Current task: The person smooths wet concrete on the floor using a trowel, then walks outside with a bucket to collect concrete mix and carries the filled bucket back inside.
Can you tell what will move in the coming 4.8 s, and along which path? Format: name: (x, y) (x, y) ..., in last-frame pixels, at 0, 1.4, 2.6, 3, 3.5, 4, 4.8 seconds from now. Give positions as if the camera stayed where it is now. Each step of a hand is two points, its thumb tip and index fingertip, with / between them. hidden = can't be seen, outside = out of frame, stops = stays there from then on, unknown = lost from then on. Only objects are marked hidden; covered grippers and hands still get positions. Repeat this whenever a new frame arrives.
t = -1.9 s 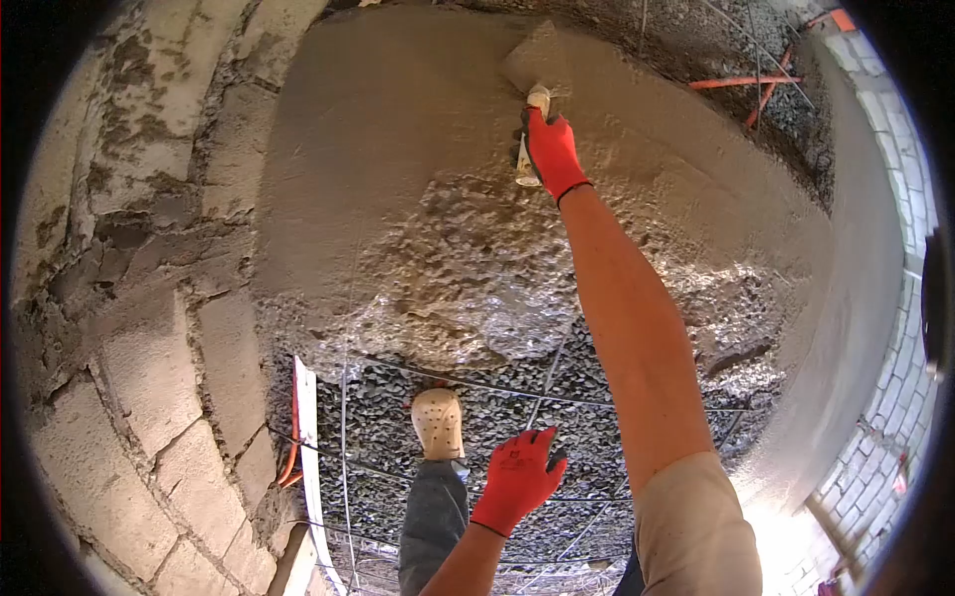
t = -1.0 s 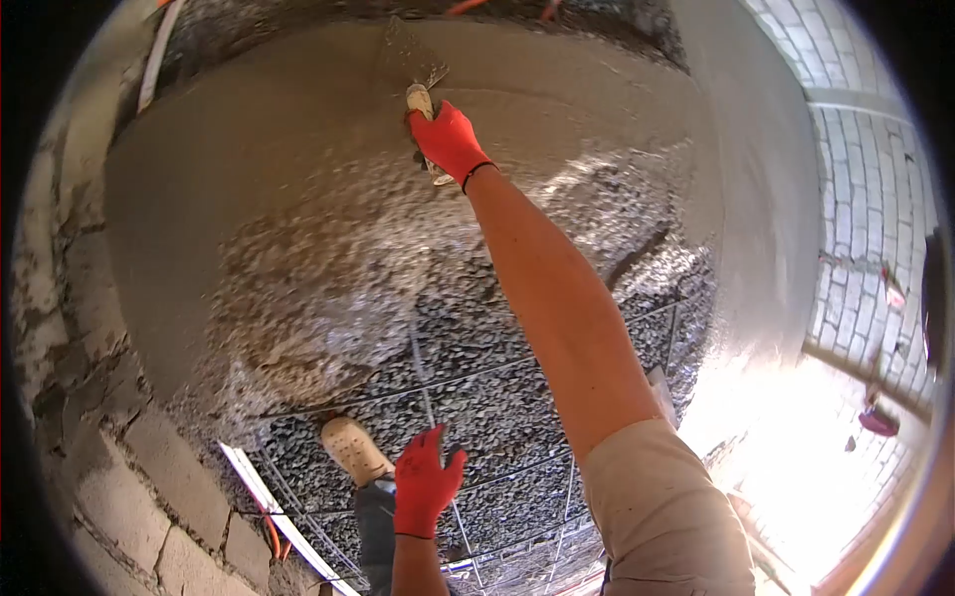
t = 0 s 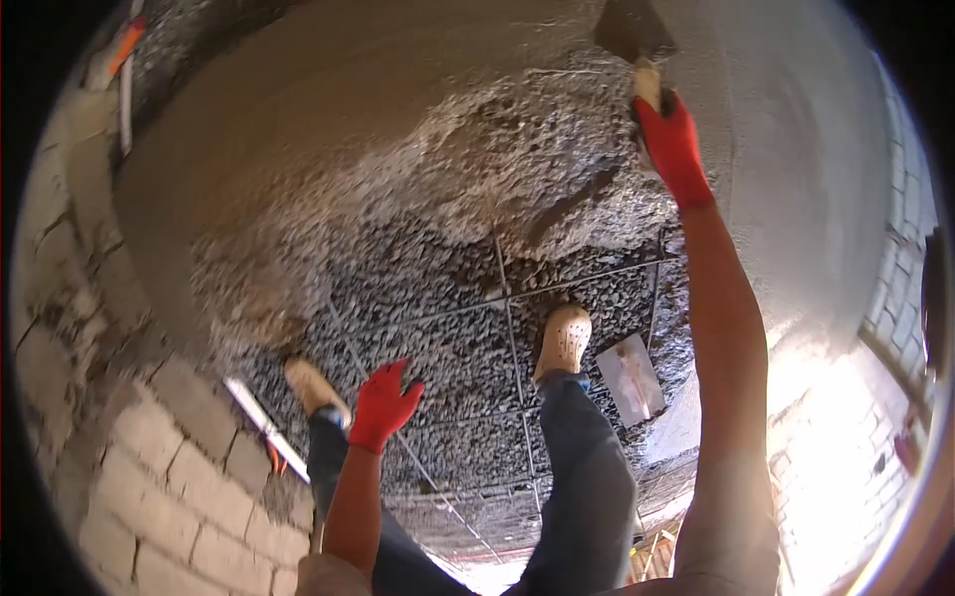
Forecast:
pointed trowel with wooden handle: (643, 63) (215, 211) (409, 103) (591, 114) (485, 57) (658, 114) (468, 34)
left hand: (419, 389)/(403, 363) (469, 323)/(457, 298) (550, 351)/(543, 319) (547, 352)/(537, 319) (549, 353)/(542, 320) (547, 357)/(538, 326) (524, 323)/(513, 288)
right hand: (633, 104)/(647, 101) (217, 224)/(228, 208) (400, 127)/(420, 116) (578, 131)/(581, 137) (484, 70)/(493, 74) (653, 119)/(640, 123) (462, 42)/(468, 51)

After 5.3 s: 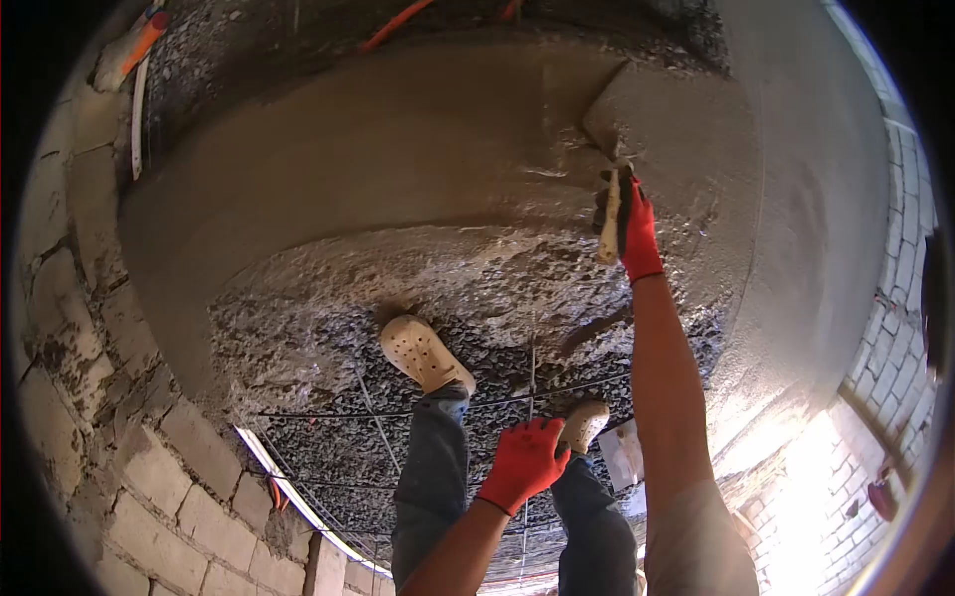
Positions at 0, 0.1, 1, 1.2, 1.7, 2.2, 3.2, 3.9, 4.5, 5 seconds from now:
pointed trowel with wooden handle: (621, 161) (557, 155) (263, 225) (310, 199) (571, 163) (456, 218) (360, 185) (188, 271) (440, 229) (691, 292)
left hand: (566, 449)/(559, 420) (566, 449)/(559, 422) (563, 437)/(555, 423) (549, 438)/(544, 418) (563, 447)/(555, 419) (557, 451)/(553, 429) (555, 429)/(559, 408) (431, 398)/(415, 372) (563, 454)/(561, 428) (568, 464)/(564, 439)
right hand: (631, 177)/(604, 175) (568, 175)/(549, 173) (260, 242)/(275, 237) (312, 215)/(328, 210) (565, 177)/(548, 179) (451, 240)/(463, 225) (361, 207)/(359, 207) (186, 279)/(200, 276) (434, 254)/(443, 247) (687, 307)/(674, 301)

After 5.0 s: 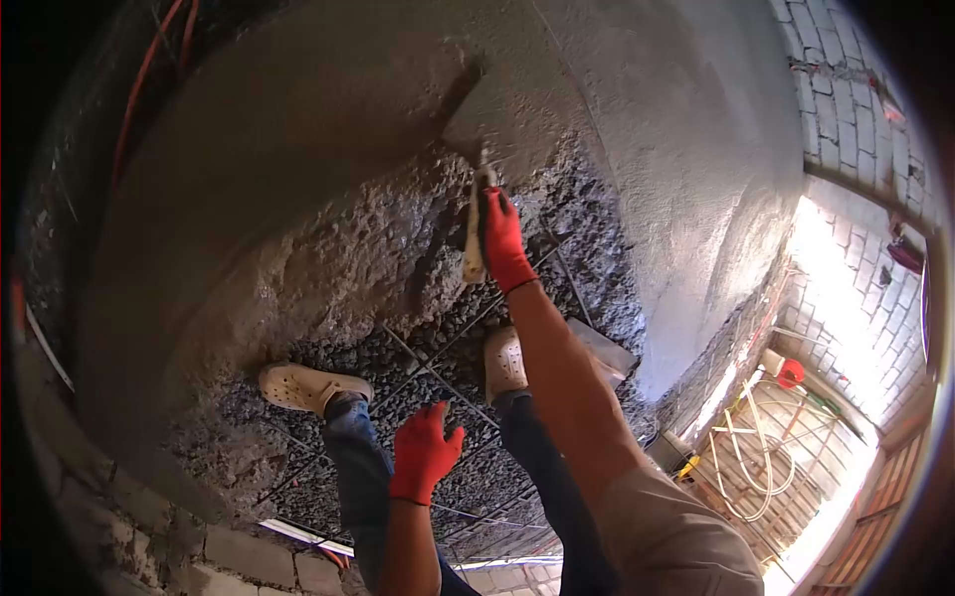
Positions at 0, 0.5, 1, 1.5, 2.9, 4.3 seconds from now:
pointed trowel with wooden handle: (485, 167) (395, 210) (406, 133) (471, 115) (551, 201) (254, 292)
left hand: (459, 431)/(442, 406) (449, 423)/(430, 399) (447, 421)/(430, 397) (444, 422)/(426, 397) (428, 424)/(411, 398) (434, 431)/(415, 409)
right hand: (488, 186)/(474, 189) (410, 231)/(405, 228) (421, 151)/(417, 153) (476, 133)/(474, 143) (551, 218)/(537, 222) (257, 308)/(270, 290)

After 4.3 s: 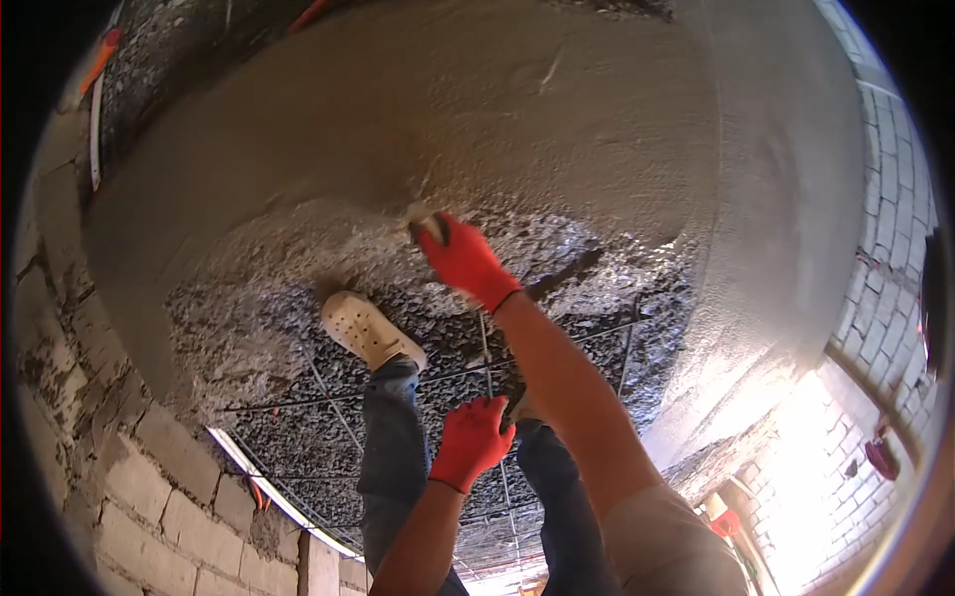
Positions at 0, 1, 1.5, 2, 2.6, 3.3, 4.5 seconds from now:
pointed trowel with wooden handle: (418, 219) (249, 174) (160, 302) (201, 355) (403, 440) (203, 436) (121, 291)
left hand: (510, 427)/(501, 401) (527, 412)/(526, 383) (369, 385)/(382, 354) (485, 406)/(475, 392) (448, 555)/(428, 537) (325, 514)/(313, 492) (301, 480)/(311, 471)
right hand: (419, 235)/(430, 227) (249, 182)/(259, 186) (155, 304)/(172, 307) (222, 380)/(202, 344) (429, 464)/(412, 425) (216, 444)/(208, 435) (120, 306)/(134, 292)

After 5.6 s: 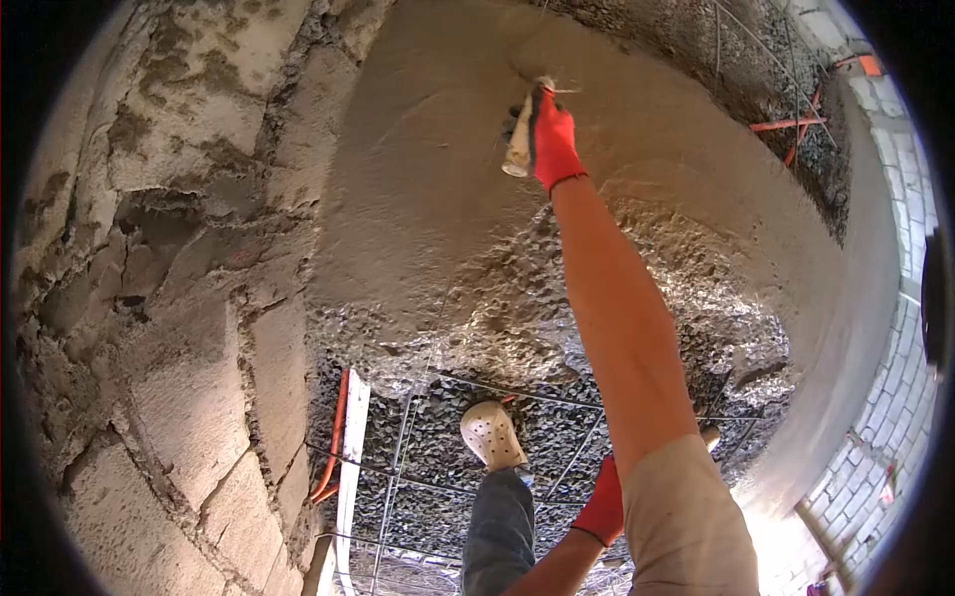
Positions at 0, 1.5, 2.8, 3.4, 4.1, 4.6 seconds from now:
pointed trowel with wooden handle: (545, 85) (593, 138) (566, 147) (546, 209) (462, 230) (519, 114)
left hand: (646, 466)/(658, 462) (653, 485)/(650, 465) (659, 482)/(654, 453) (659, 482)/(654, 452) (655, 480)/(648, 451) (651, 480)/(644, 451)
right hand: (540, 85)/(529, 101) (604, 152)/(589, 164) (576, 164)/(577, 160) (559, 234)/(558, 225) (476, 255)/(482, 242) (517, 133)/(525, 142)

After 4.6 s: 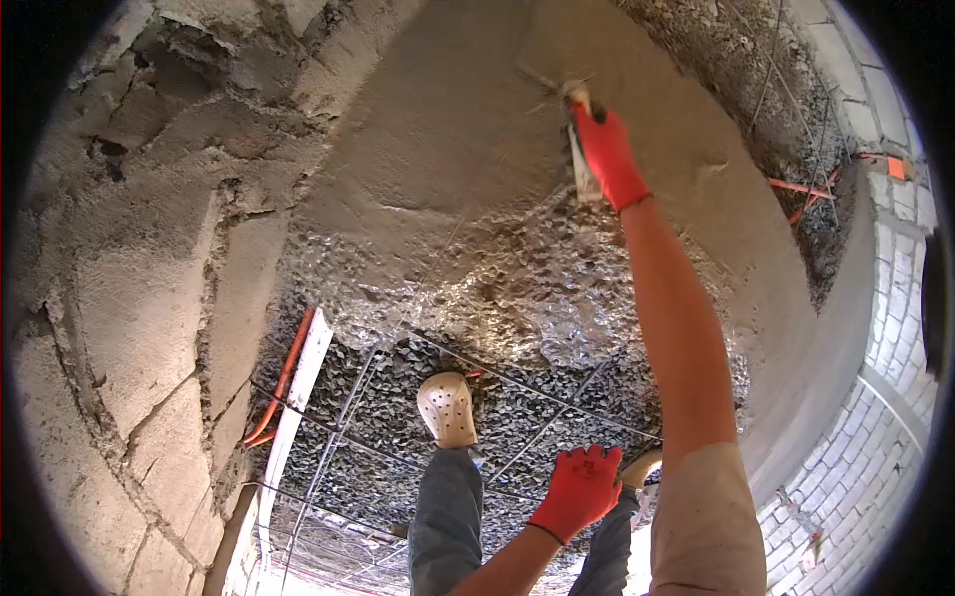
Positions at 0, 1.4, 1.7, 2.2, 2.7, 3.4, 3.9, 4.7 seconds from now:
pointed trowel with wooden handle: (575, 92) (416, 254) (412, 215) (523, 92) (513, 22) (458, 106) (409, 220) (385, 322)
left hand: (617, 482)/(616, 451) (614, 482)/(610, 448) (616, 481)/(613, 445) (621, 475)/(619, 442) (610, 474)/(607, 436) (613, 475)/(608, 441) (601, 481)/(595, 464) (607, 502)/(599, 484)
right hand: (569, 109)/(570, 121) (451, 289)/(451, 251) (449, 248)/(447, 208) (532, 113)/(541, 111) (510, 29)/(511, 41) (459, 126)/(467, 135) (413, 249)/(425, 236) (408, 356)/(415, 322)

